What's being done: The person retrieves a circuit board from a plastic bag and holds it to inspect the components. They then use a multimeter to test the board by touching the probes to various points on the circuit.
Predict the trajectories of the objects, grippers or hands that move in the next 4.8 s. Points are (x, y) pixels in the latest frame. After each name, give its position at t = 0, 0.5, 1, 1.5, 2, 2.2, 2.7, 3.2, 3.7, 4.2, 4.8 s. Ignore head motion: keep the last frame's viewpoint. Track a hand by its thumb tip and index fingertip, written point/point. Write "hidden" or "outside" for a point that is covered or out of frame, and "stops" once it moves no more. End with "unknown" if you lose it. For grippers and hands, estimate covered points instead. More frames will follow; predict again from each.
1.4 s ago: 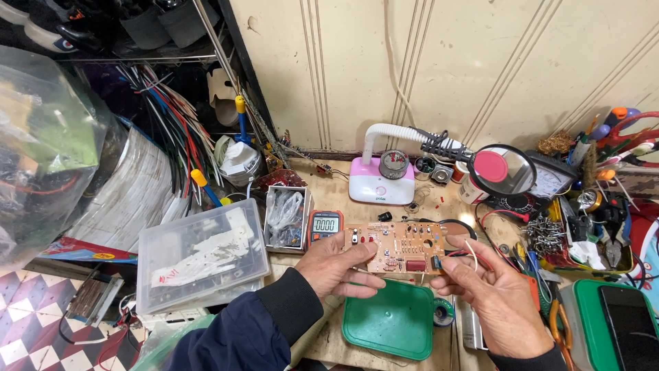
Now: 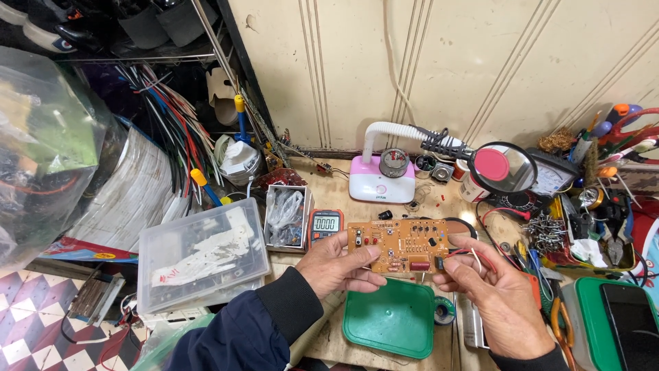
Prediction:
left hand: (378, 251)/(380, 245) (377, 249)/(375, 244) (378, 251)/(375, 243) (383, 273)/(373, 241) (383, 272)/(371, 238) (381, 268)/(343, 224) (382, 267)/(343, 223) (381, 267)/(341, 223) (381, 269)/(367, 228) (379, 268)/(371, 233) (379, 267)/(345, 224)
right hand: (450, 263)/(450, 241) (448, 263)/(448, 241) (448, 265)/(448, 243) (446, 265)/(444, 246) (445, 267)/(443, 249) (444, 268)/(442, 252) stops

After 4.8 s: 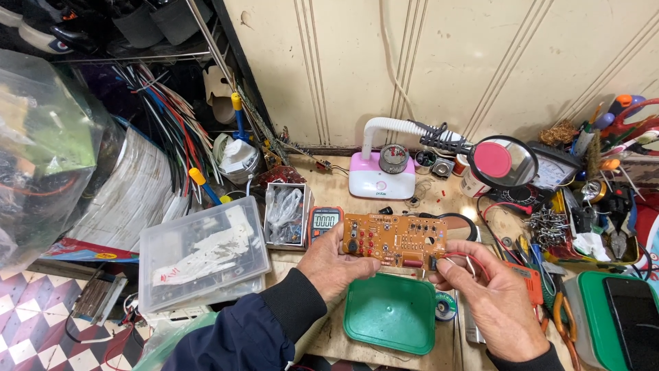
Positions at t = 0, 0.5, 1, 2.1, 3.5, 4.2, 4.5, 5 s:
left hand: (378, 263)/(344, 220) (379, 266)/(369, 232) stops

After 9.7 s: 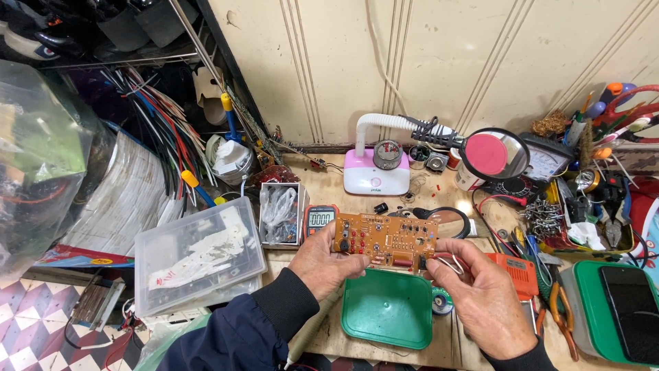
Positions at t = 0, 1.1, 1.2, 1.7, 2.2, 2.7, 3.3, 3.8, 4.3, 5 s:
left hand: (368, 260)/(362, 234) (368, 261)/(362, 235) (367, 261)/(362, 235) (368, 261)/(362, 234) (367, 260)/(360, 233) (368, 260)/(362, 236) (368, 261)/(361, 237) (365, 262)/(363, 239) (355, 261)/(336, 220) (360, 255)/(344, 229)

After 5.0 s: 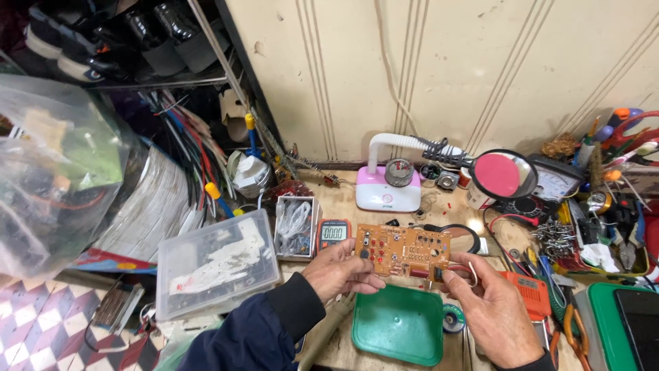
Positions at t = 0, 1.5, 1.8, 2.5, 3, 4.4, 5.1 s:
orange-brown circuit board: (402, 254) (391, 317) stops
left hand: (371, 265)/(355, 240) (321, 259)/(321, 252) (323, 253)/(325, 251) (328, 250)/(329, 252) (330, 254)/(323, 255) (345, 291)/(309, 263) (344, 288)/(311, 264)
right hand: (447, 274)/(444, 261) (595, 323)/(594, 313) (567, 319)/(563, 308) (561, 318)/(553, 316) (567, 326)/(559, 317) (331, 254)/(335, 256) (331, 258)/(326, 254)

